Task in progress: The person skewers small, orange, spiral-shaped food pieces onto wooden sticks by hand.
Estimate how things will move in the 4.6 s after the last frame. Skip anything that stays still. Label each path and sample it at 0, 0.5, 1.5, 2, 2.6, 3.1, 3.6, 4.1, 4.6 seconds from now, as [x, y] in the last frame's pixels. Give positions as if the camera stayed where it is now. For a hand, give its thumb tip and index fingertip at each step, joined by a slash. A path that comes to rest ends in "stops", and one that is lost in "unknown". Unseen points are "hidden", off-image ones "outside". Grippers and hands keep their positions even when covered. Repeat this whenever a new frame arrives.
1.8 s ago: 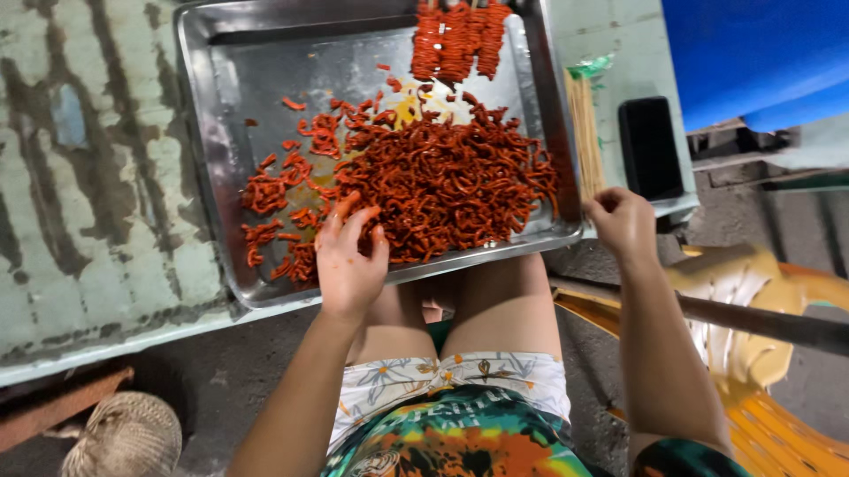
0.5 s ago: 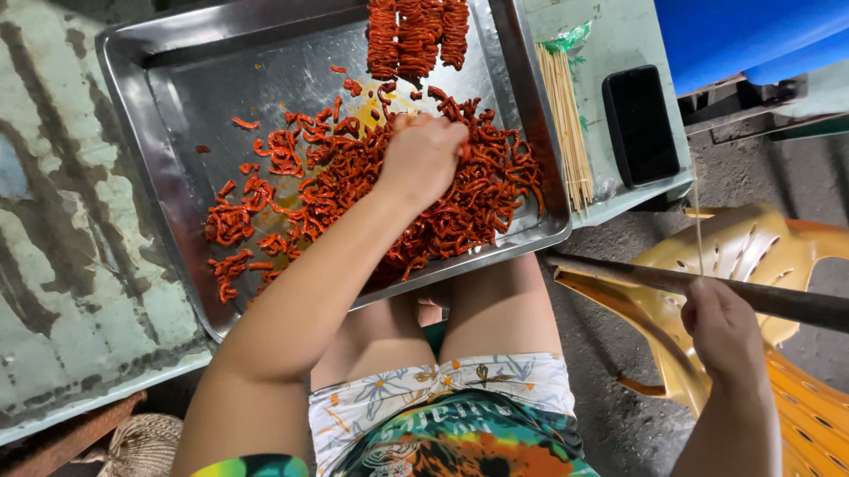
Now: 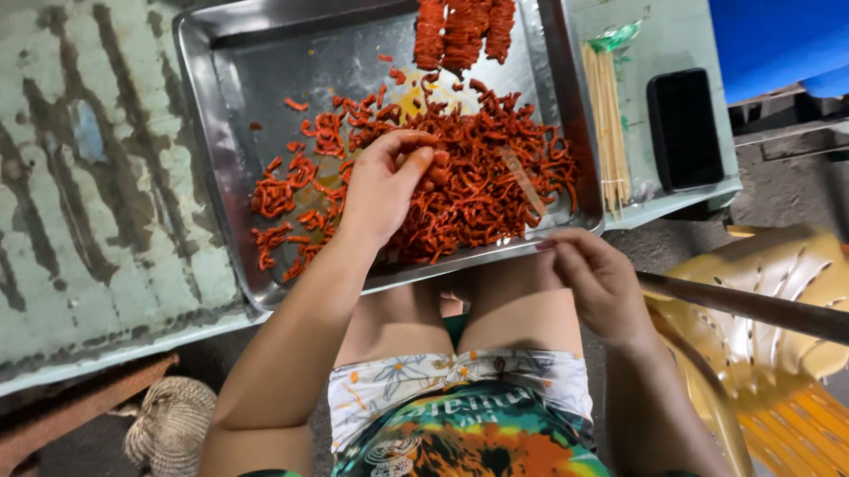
wooden skewer: [527, 189] [468, 207] [466, 218] [464, 198] [559, 163] [561, 164] [544, 165] [524, 158] [524, 169]
orange curly food piece: [435, 156] [426, 166] [450, 198] [466, 192] [560, 160] [562, 157] [541, 156] [525, 156] [523, 165]
left hand: [429, 151]/[435, 141] [405, 167]/[414, 160] [441, 199]/[447, 189] [453, 196]/[460, 184] [521, 209]/[533, 167] [460, 166]/[465, 144] [403, 222]/[427, 191] [429, 184]/[432, 168] [457, 185]/[449, 177]
right hand: [558, 254]/[543, 243] [524, 271]/[504, 228] [512, 270]/[494, 233] [514, 256]/[500, 221] [591, 236]/[586, 197] [592, 233]/[589, 195] [574, 228]/[569, 190] [560, 232]/[554, 194] [558, 236]/[552, 198]

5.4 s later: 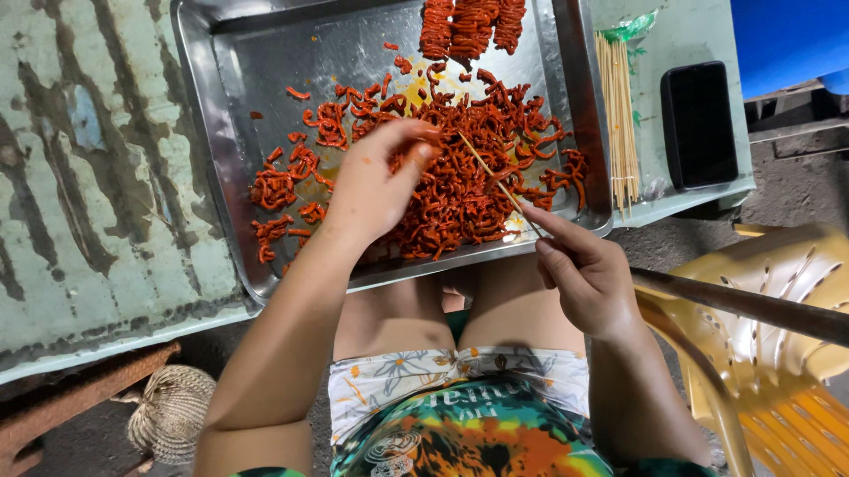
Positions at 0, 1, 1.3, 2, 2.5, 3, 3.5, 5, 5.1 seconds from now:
wooden skewer: [496, 182] [455, 204] [466, 198] [491, 189] [471, 200] [462, 207] stops
orange curly food piece: [497, 178] [458, 200] [467, 194] [490, 183] [472, 196] hidden hidden hidden hidden
orange curly food piece: [431, 139] [407, 164] [400, 165] hidden hidden hidden hidden hidden hidden
orange curly food piece: hidden hidden hidden hidden [413, 168] [409, 165] [415, 166] [454, 194] [456, 198]
left hand: [430, 147]/[434, 129] [391, 167]/[399, 154] [381, 158]/[389, 145] [410, 190]/[409, 180] [391, 162]/[401, 153] [402, 171]/[394, 142] [406, 170]/[401, 149] [440, 194]/[444, 178] [445, 194]/[454, 188]
right hand: [543, 248]/[530, 208] [511, 264]/[496, 227] [519, 259]/[504, 222] [539, 253]/[524, 215] [524, 260]/[509, 223] [522, 263]/[503, 228] [523, 264]/[505, 228] [520, 256]/[501, 221] [518, 254]/[500, 221]

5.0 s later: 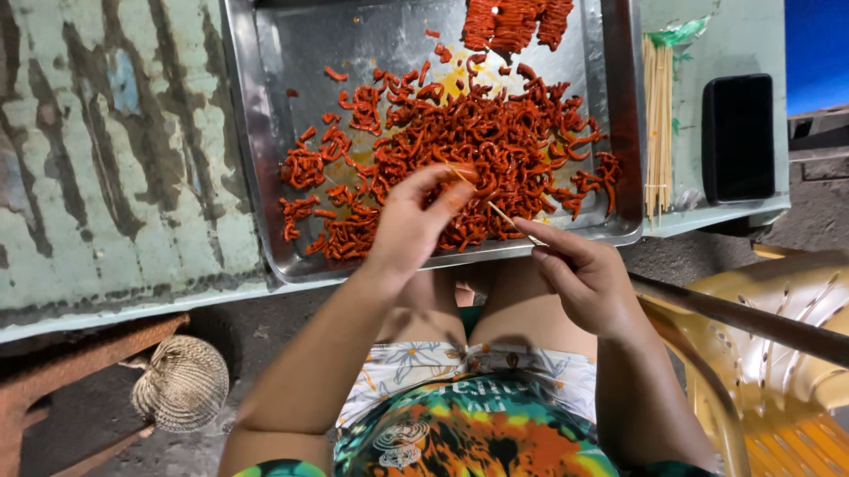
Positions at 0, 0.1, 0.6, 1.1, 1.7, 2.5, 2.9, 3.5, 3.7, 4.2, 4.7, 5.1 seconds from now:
wooden skewer: [492, 207] [486, 205] [488, 196] [480, 195] [461, 205] [475, 205] [475, 191] [488, 192] [483, 190] [479, 189] [469, 207] [462, 215]
orange curly food piece: [478, 193] [479, 197] [502, 207] [498, 208] [477, 218] [490, 217] hidden hidden hidden hidden hidden hidden
orange curly food piece: hidden hidden hidden hidden [388, 184] [428, 168] [490, 201] [495, 197] [491, 196] [489, 196] [481, 214] [475, 223]
orange curly food piece: hidden hidden hidden hidden hidden hidden hidden hidden hidden [340, 216] [393, 178] [396, 182]
left hand: [464, 192]/[468, 177] [469, 193]/[478, 188] [493, 203]/[504, 200] [333, 201]/[329, 191] [384, 187]/[386, 176] [424, 179]/[426, 165] [470, 215]/[484, 191] [496, 203]/[496, 182] [474, 216]/[468, 184] [340, 219]/[334, 212] [377, 175]/[384, 164] [395, 187]/[391, 161]
right hand: [540, 260]/[523, 224] [538, 259]/[522, 224] [537, 252]/[520, 219] [530, 251]/[515, 219] [516, 260]/[497, 228] [526, 257]/[508, 223] [527, 248]/[510, 214] [527, 233]/[522, 228] [527, 230]/[524, 228] [524, 231]/[521, 227] [526, 244]/[520, 232] [523, 250]/[516, 235]

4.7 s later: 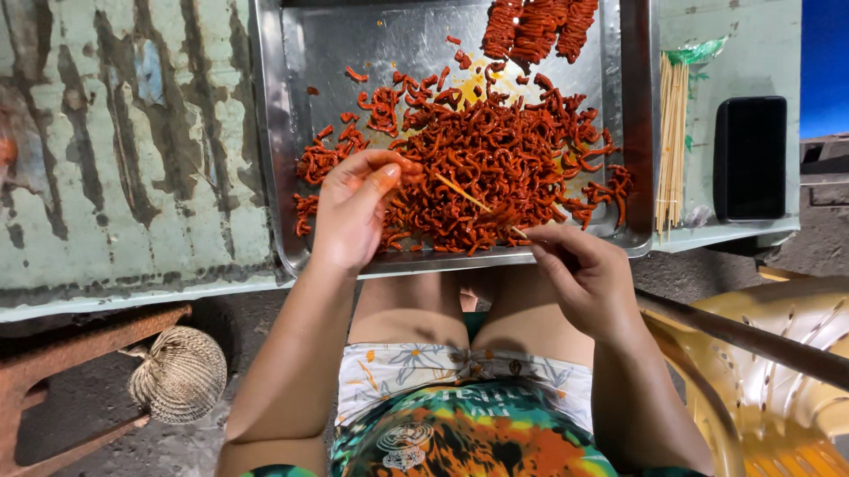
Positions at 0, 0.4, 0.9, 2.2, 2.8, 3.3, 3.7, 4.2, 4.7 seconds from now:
wooden skewer: [483, 207] [475, 214] [478, 211] [478, 197] [449, 205] [452, 197] [536, 159] [580, 156] [554, 151]
orange curly food piece: [410, 174] [413, 177] [425, 182] [486, 197] [454, 205] [457, 195] [543, 168] [584, 164] [560, 160]
handful of orange curly food pieces: hidden hidden hidden hidden hidden hidden [467, 154] [478, 127] [470, 132]
left hand: [394, 170]/[402, 159] [412, 182]/[409, 157] [415, 179]/[416, 162] [480, 201]/[480, 187] [465, 213]/[457, 194] [449, 211]/[441, 177] [483, 179]/[442, 119] [485, 158]/[478, 96] [441, 163]/[466, 139]
right hand: [538, 247]/[533, 234] [535, 252]/[528, 237] [535, 252]/[530, 238] [528, 238]/[522, 225] [494, 239]/[492, 231] [496, 233]/[493, 226] [570, 213]/[567, 207] [607, 212]/[606, 205] [585, 205]/[583, 198]

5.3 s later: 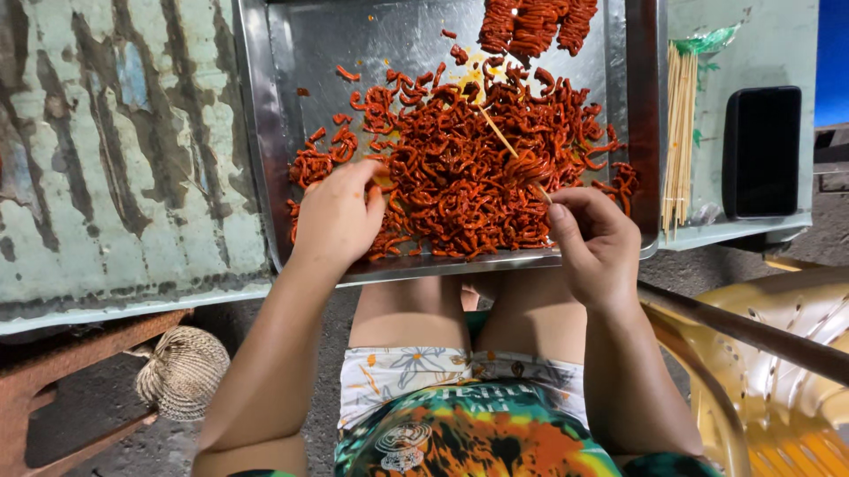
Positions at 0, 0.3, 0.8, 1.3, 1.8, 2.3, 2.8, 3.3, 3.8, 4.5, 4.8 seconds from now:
wooden skewer: [515, 155] [514, 157] [503, 168] [492, 177] [486, 180] [476, 183] [469, 187] [465, 197] [472, 192] [460, 198] [458, 182]
orange curly food piece: [523, 164] [520, 167] [510, 176] [499, 183] [494, 188] [485, 189] [480, 193] hidden hidden hidden hidden
orange curly food piece: hidden hidden [408, 139] [374, 132] hidden hidden hidden hidden hidden hidden hidden
orange curly food piece: hidden hidden hidden hidden hidden [396, 134] [406, 154] [411, 167] [422, 158] [451, 186] [461, 184]
left hand: [378, 191]/[378, 176] [397, 149]/[397, 129] [399, 140]/[402, 131] [381, 140]/[385, 125] [396, 154]/[391, 143] [382, 142]/[382, 128] [390, 148]/[396, 136] [400, 158]/[393, 135] [400, 158]/[403, 144] [440, 191]/[439, 177] [426, 187]/[430, 163]
right hand: [553, 209]/[552, 200] [552, 212]/[550, 203] [544, 216]/[541, 209] [535, 222]/[530, 217] [529, 225]/[525, 220] [522, 226]/[518, 222] [520, 230]/[518, 224] [518, 235]/[519, 227] [524, 233]/[525, 225] [514, 235]/[514, 229] [509, 225]/[508, 217]

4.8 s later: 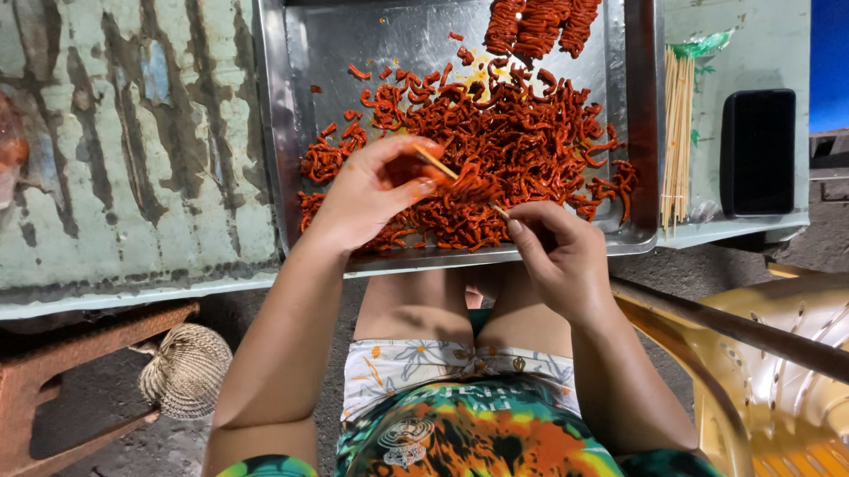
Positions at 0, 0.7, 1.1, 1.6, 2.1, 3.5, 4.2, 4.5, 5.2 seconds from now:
wooden skewer: [463, 183] [469, 183] [461, 199] [456, 201] [459, 199] [495, 163] [540, 154] [533, 152] [518, 154]
orange curly food piece: [466, 184] [473, 184] [465, 200] [462, 204] [464, 201] [498, 165] hidden hidden hidden
orange curly food piece: hidden [389, 184] [403, 165] [405, 169] [413, 166] [490, 156] [538, 149] [530, 146] [517, 151]
handful of orange curly food pieces: hidden hidden hidden hidden hidden hidden [417, 105] [433, 88] hidden
left hand: [431, 188]/[436, 164] [395, 181]/[387, 176] [394, 171]/[397, 157] [395, 169]/[391, 148] [403, 171]/[399, 147] [431, 187]/[404, 149] [436, 99]/[422, 87] [406, 122]/[437, 84] [418, 162]/[411, 155]
right hand: [512, 225]/[511, 217] [517, 228]/[518, 220] [512, 238]/[510, 232] [510, 241]/[510, 233] [513, 239]/[513, 231] [539, 212]/[538, 202] [577, 207]/[577, 198] [571, 208]/[571, 198] [560, 212]/[560, 201]

